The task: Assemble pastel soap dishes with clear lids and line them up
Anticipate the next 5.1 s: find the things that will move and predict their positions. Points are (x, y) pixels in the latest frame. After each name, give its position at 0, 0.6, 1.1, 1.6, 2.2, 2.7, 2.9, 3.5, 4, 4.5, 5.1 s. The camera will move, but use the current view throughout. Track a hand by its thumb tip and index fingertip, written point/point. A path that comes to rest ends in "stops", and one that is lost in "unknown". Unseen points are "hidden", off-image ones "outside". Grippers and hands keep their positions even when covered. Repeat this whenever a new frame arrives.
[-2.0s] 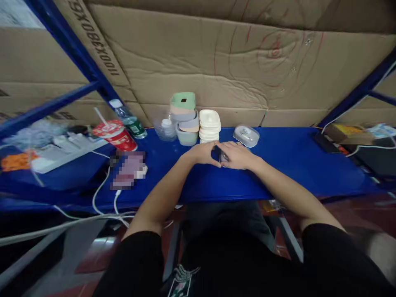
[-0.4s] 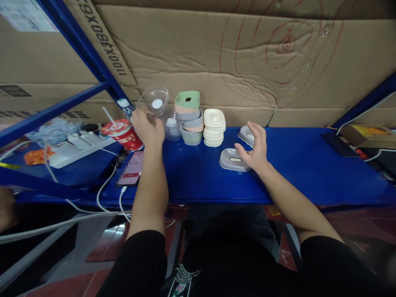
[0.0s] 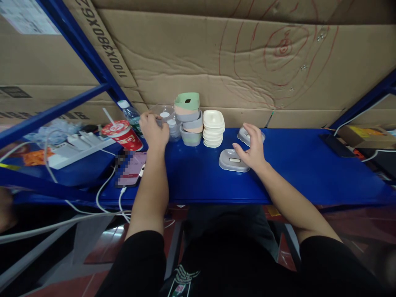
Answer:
clear plastic lid with white sticker: (163, 115) (169, 119) stops
gray slotted soap dish tray: (234, 159) (234, 159) (229, 154) (233, 142) (187, 85) (196, 91) (197, 91) (187, 94) stops
cream soap dish base: hidden hidden hidden (232, 163) (232, 163) (229, 163) (229, 163) (230, 150) (227, 146) (222, 118) (218, 126)
left hand: (165, 126)/(162, 118) (168, 121)/(163, 111) (228, 166)/(228, 143) (231, 147)/(228, 143) (179, 104)/(174, 83) (188, 103)/(183, 96) (188, 102)/(183, 96) (180, 107)/(173, 99) (228, 138)/(224, 134) (223, 128)/(213, 122) (219, 128)/(217, 126)
right hand: (234, 144)/(241, 121) (226, 158)/(226, 136) (228, 168)/(223, 142) (225, 161)/(230, 126) (227, 155)/(226, 138) (225, 175)/(220, 154) (225, 176)/(219, 156) (227, 162)/(222, 144) (227, 160)/(221, 144) (226, 140)/(225, 131) (224, 133)/(220, 124)

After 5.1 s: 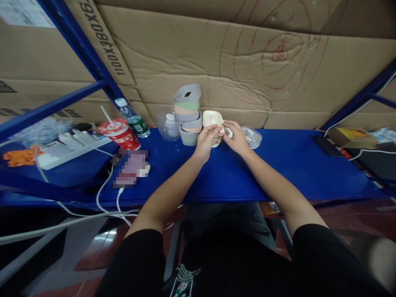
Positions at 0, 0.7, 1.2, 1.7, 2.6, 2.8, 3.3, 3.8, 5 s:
cream soap dish base: (218, 126) (214, 117) stops
clear plastic lid with white sticker: (251, 135) (251, 135) (251, 135) (246, 135) (243, 139) (243, 139) (243, 139) (243, 139) (240, 139)
gray slotted soap dish tray: (252, 139) (252, 139) (252, 139) (246, 138) (236, 156) (232, 155) (249, 139) (254, 150) (261, 136)
cream soap dish base: hidden hidden hidden hidden (239, 163) (235, 163) (225, 159) (226, 160) (220, 168)
left hand: (219, 128)/(216, 126) (222, 133)/(220, 137) (222, 137)/(222, 139) (228, 157)/(227, 146) (229, 170)/(227, 153) (229, 169)/(230, 146) (215, 170)/(220, 148) (228, 174)/(229, 151) (239, 162)/(238, 145)
right hand: (223, 134)/(219, 124) (221, 129)/(210, 121) (230, 131)/(224, 115) (245, 149)/(248, 131) (245, 140)/(247, 129) (235, 170)/(227, 147) (252, 138)/(244, 136) (259, 133)/(261, 132) (271, 138)/(272, 136)

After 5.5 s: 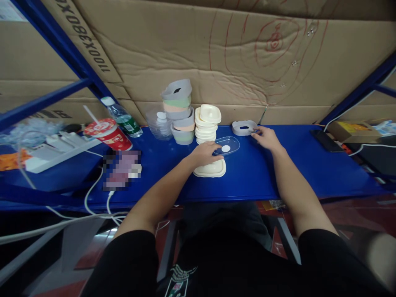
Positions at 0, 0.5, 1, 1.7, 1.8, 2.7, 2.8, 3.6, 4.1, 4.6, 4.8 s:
clear plastic lid with white sticker: (226, 146) (227, 145) (241, 142) (250, 141) (249, 142) (277, 147) (277, 147) (277, 147) (277, 147) (264, 145) (253, 133)
gray slotted soap dish tray: (244, 128) (244, 127) (244, 127) (244, 127) (244, 127) (240, 128) (236, 145) (229, 159) (228, 157) stops
cream soap dish base: (210, 168) (209, 167) (223, 163) (227, 160) (227, 160) (227, 160) (227, 162) (226, 170) (227, 167) (225, 164) (225, 165)
left hand: (222, 157)/(221, 148) (216, 172)/(212, 159) (230, 155)/(226, 143) (226, 161)/(225, 145) (226, 160)/(224, 147) (228, 155)/(222, 132) (228, 153)/(220, 127) (218, 153)/(217, 150) (217, 155)/(219, 147) (218, 151)/(217, 136) (227, 155)/(223, 130)
right hand: (252, 135)/(252, 130) (238, 145)/(240, 141) (253, 141)/(252, 133) (252, 132)/(256, 128) (244, 136)/(247, 130) (244, 131)/(240, 132) (241, 138)/(240, 140) (231, 152)/(230, 153) (235, 144)/(235, 139) (255, 141)/(251, 140) (260, 123)/(258, 125)

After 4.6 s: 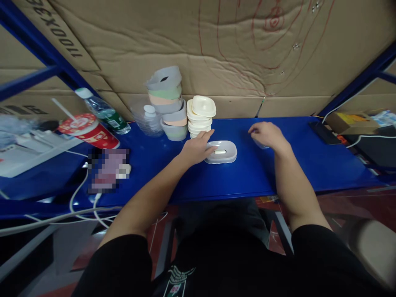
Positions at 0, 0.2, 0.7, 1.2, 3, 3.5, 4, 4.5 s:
clear plastic lid with white sticker: (262, 140) (251, 128) (224, 144) (222, 148) (220, 149) (234, 143) (266, 122) (266, 122)
gray slotted soap dish tray: (221, 151) (221, 152) (222, 154) (222, 153) (220, 153) (234, 147) (266, 126) (266, 126)
left hand: (214, 147)/(213, 131) (223, 152)/(219, 124) (216, 159)/(218, 132) (217, 162)/(216, 138) (215, 163)/(219, 140) (217, 157)/(217, 139) (212, 144)/(212, 129) (176, 99)/(162, 85)
right hand: (253, 135)/(249, 134) (258, 116)/(257, 118) (232, 128)/(229, 132) (228, 140)/(227, 141) (225, 165)/(216, 137) (237, 154)/(232, 130) (239, 134)/(245, 120) (223, 146)/(223, 132)

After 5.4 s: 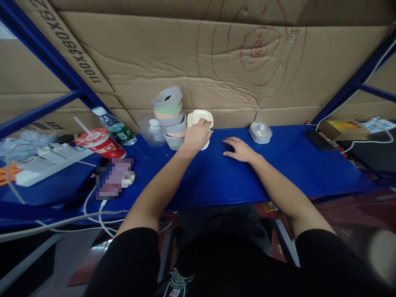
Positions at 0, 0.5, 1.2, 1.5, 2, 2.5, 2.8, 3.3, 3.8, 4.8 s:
clear plastic lid with white sticker: (152, 124) (152, 124) (152, 124) (152, 124) (152, 124) (152, 124) (152, 124) (152, 124) (151, 125) (137, 119)
gray slotted soap dish tray: (168, 97) (168, 97) (171, 96) (170, 89) (220, 132) (219, 152) (220, 157) stops
cream soap dish base: (202, 119) (223, 138) (218, 158) (218, 158) (217, 162) (217, 162) (217, 162) hidden hidden hidden
left hand: (211, 131)/(212, 124) (217, 148)/(220, 144) (176, 100)/(167, 98) (169, 93)/(167, 97) (198, 128)/(200, 137) (208, 148)/(206, 151) (210, 153)/(208, 156) (153, 130)/(147, 121) (159, 132)/(154, 128) (146, 123)/(133, 127)
right hand: (223, 153)/(222, 140) (239, 130)/(237, 127) (225, 154)/(224, 149) (224, 153)/(224, 148) (233, 130)/(228, 131) (226, 143)/(235, 155) (226, 149)/(233, 156) stops

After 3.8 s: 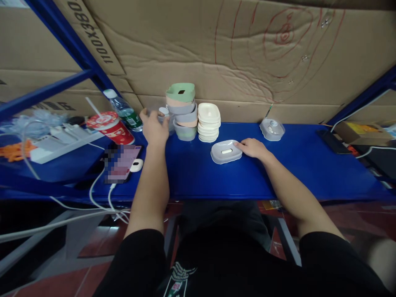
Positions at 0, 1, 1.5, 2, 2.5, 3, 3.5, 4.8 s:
clear plastic lid with white sticker: (161, 112) (148, 104) (227, 133) (228, 146) (228, 148) (236, 144) (257, 128) (261, 127)
gray slotted soap dish tray: (226, 151) (227, 150) (226, 152) (226, 152) (227, 154) (236, 148) (257, 132) (260, 131)
cream soap dish base: (209, 113) (209, 113) (209, 113) (209, 113) (209, 113) (209, 113) (209, 113) (220, 114)
left hand: (168, 120)/(163, 116) (155, 110)/(143, 113) (209, 126)/(211, 142) (219, 139)/(215, 145) (222, 142)/(213, 150) (222, 140)/(217, 145) (221, 144)/(217, 135) (211, 132)/(208, 124)
right hand: (234, 143)/(240, 151) (234, 142)/(241, 150) (238, 133)/(238, 130) (233, 141)/(243, 154) (233, 142)/(241, 154) (238, 150)/(235, 139) (249, 137)/(252, 129) (237, 132)/(238, 121)

